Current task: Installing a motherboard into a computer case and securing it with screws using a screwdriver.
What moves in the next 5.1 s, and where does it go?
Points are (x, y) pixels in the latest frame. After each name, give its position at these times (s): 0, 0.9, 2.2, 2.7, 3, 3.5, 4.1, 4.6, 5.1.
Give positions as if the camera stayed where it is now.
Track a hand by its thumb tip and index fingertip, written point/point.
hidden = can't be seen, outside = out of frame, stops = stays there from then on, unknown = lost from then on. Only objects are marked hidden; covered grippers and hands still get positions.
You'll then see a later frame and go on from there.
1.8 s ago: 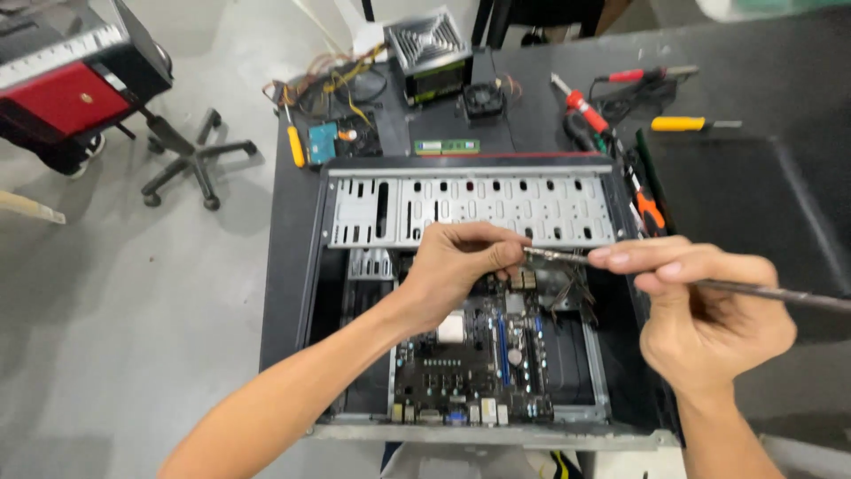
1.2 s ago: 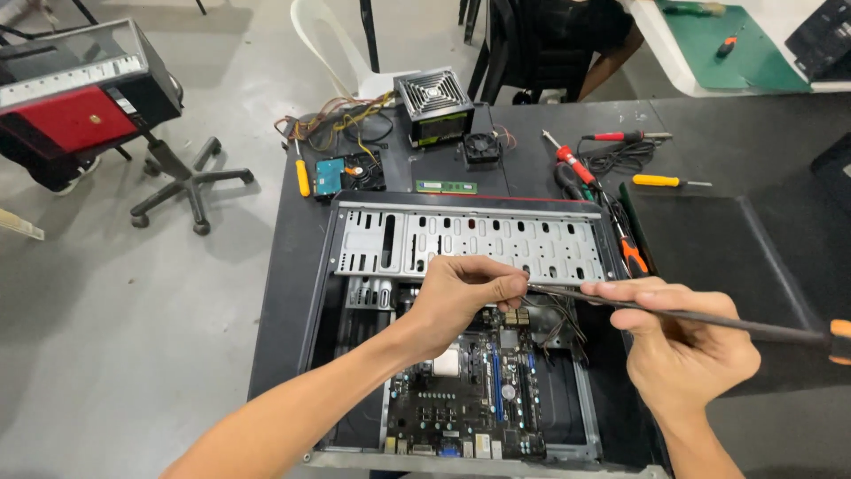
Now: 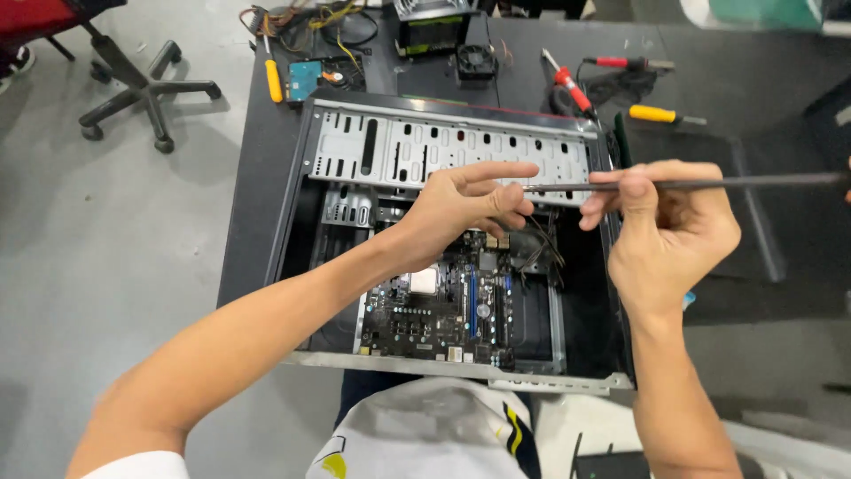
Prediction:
long screwdriver with orange and black handle: (745, 182) (412, 148) (395, 182) (392, 183) (391, 188) (402, 185) (407, 246) (397, 274) (402, 313)
left hand: (518, 191)/(536, 173) (324, 344)/(343, 342) (356, 258)/(377, 240) (359, 257)/(377, 234) (359, 260)/(380, 235) (359, 256)/(375, 234) stops
right hand: (636, 167)/(637, 179) (368, 208)/(371, 213) (364, 226)/(373, 222) (361, 228)/(371, 221) (360, 231)/(370, 224) (358, 225)/(369, 222) (353, 307)/(350, 296) (353, 322)/(353, 307) (344, 340)/(356, 319)

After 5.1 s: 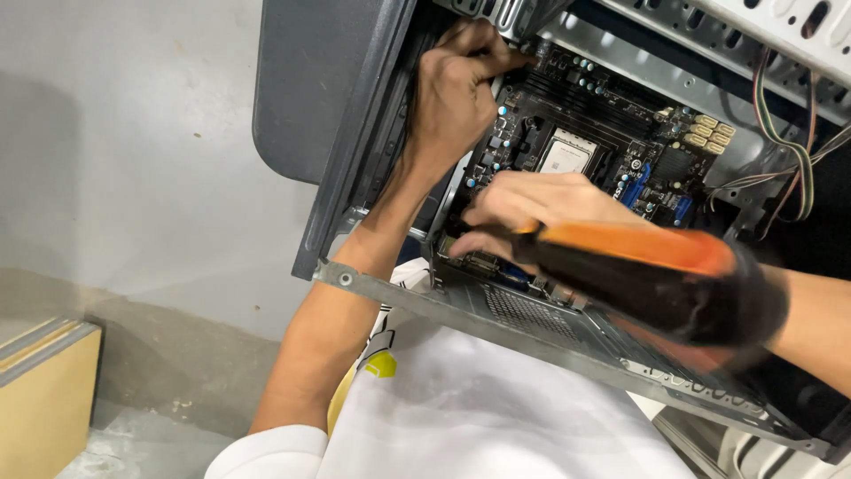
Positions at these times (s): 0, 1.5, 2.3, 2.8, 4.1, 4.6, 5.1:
long screwdriver with orange and black handle: (558, 253) (455, 285) (412, 287) (408, 289) (438, 309) (410, 318) (415, 268)
left hand: (477, 72)/(521, 53) (477, 76)/(538, 48) (476, 74)/(508, 68) (476, 77)/(542, 54) (489, 66)/(546, 52) (476, 74)/(540, 63) (476, 81)/(543, 61)
right hand: (452, 259)/(475, 227) (475, 235)/(495, 246) (498, 244)/(444, 260) (481, 249)/(445, 256) (460, 264)/(464, 274) (450, 271)/(455, 270) (481, 248)/(472, 262)

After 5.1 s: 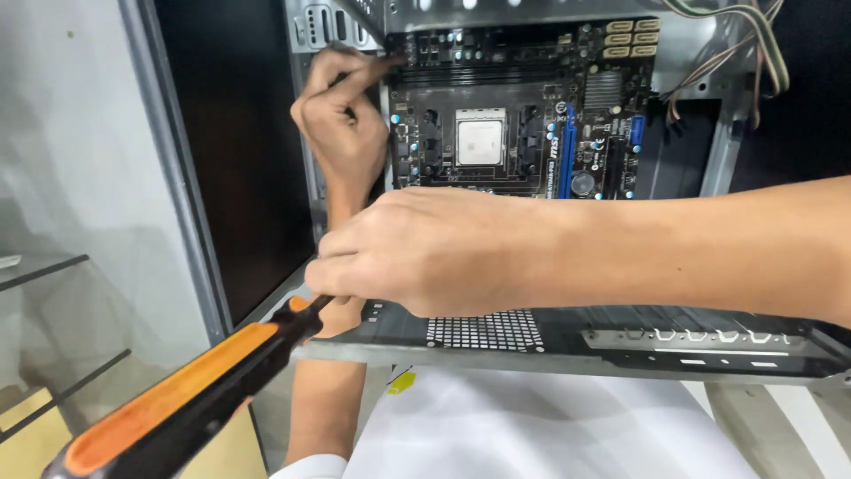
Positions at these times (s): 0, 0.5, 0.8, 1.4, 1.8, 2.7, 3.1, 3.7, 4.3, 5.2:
long screwdriver with orange and black handle: (293, 322) (269, 281) (252, 161) outside (656, 269) (675, 290) (697, 227) outside outside hidden
left hand: (349, 103)/(396, 56) (348, 96)/(393, 52) (378, 91)/(391, 56) (359, 122)/(370, 94) (542, 266)/(558, 238) (539, 264)/(559, 267) (528, 250)/(562, 256) (545, 251)/(570, 252) (429, 214)/(454, 203) (327, 313)/(342, 284)
right hand: (365, 276)/(358, 293) (326, 295)/(343, 274) (287, 257)/(312, 227) outside (649, 427)/(659, 302) (703, 402)/(729, 362) (650, 398)/(755, 330) outside outside unknown

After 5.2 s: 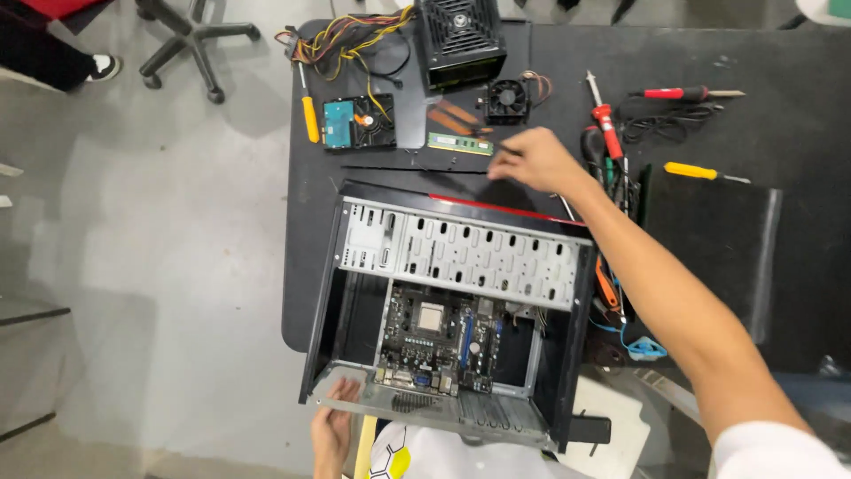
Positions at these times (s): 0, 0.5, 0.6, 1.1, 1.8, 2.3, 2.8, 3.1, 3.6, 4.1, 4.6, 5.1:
long screwdriver with orange and black handle: (489, 138) (401, 129) (400, 127) (530, 136) (605, 376) outside outside outside (739, 458) (588, 355) (587, 355) (602, 381)
small metal screw: hidden hidden hidden hidden (536, 395) (542, 408) (541, 394) (539, 397) (528, 359) (503, 331) (509, 328) (505, 361)
left hand: (335, 397)/(344, 380) (362, 454)/(374, 442) (364, 451)/(368, 436) (235, 357)/(236, 349) (529, 395)/(532, 385) (539, 408)/(544, 395) (535, 401)/(540, 387) (535, 404)/(541, 393) (524, 364)/(528, 355) (498, 330)/(505, 332) (508, 331)/(512, 327) (502, 316)/(509, 317)
right hand: (489, 175)/(525, 166) (421, 152)/(432, 144) (420, 144)/(429, 143) (500, 188)/(520, 198) (575, 437)/(617, 448) outside outside outside (647, 418)/(687, 425) (563, 332)/(565, 355) (549, 337)/(563, 348) (559, 357)/(575, 370)

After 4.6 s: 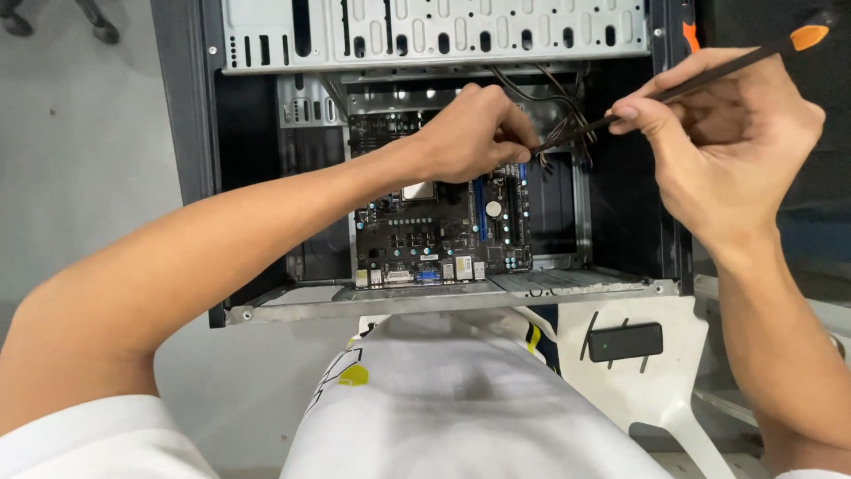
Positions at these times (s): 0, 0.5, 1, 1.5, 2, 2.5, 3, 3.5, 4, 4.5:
long screwdriver with orange and black handle: (725, 71) (779, 104) (705, 80) (702, 69) (608, 41) (571, 72) (560, 77) (561, 78) (563, 82) (544, 90)
small metal screw: (533, 152) (547, 165) hidden hidden hidden hidden hidden hidden hidden hidden
left hand: (532, 156)/(538, 151) (517, 144)/(527, 143) (499, 225)/(463, 183) (496, 224)/(470, 146) (505, 208)/(465, 146) (500, 203)/(478, 142) (500, 207)/(480, 138) (495, 203)/(478, 136) (497, 205)/(479, 137) (498, 207)/(486, 132)
right hand: (627, 84)/(665, 84) (659, 108)/(705, 111) (616, 102)/(634, 103) (611, 92)/(620, 101) (567, 74)/(575, 78) (538, 101)/(546, 97) (531, 103)/(544, 111) (529, 105)/(540, 107) (519, 121)/(547, 105) (528, 117)/(526, 108)

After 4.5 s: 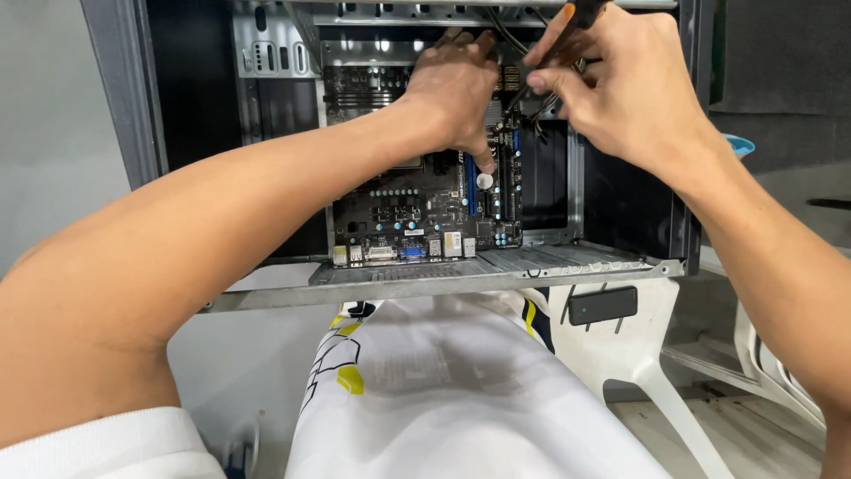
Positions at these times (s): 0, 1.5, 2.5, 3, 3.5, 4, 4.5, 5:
long screwdriver with orange and black handle: (561, 40) (592, 54) (597, 62) (597, 40) outside outside outside outside
left hand: (492, 177)/(480, 92) (539, 112)/(520, 114) (546, 110)/(529, 96) (542, 105)/(528, 98) (472, 96)/(479, 96) (529, 184)/(500, 150) outside outside
right hand: (539, 72)/(538, 61) (539, 71)/(575, 72) (569, 74)/(562, 69) (563, 67)/(570, 64) (774, 21)/(847, 9) outside (701, 16)/outside outside

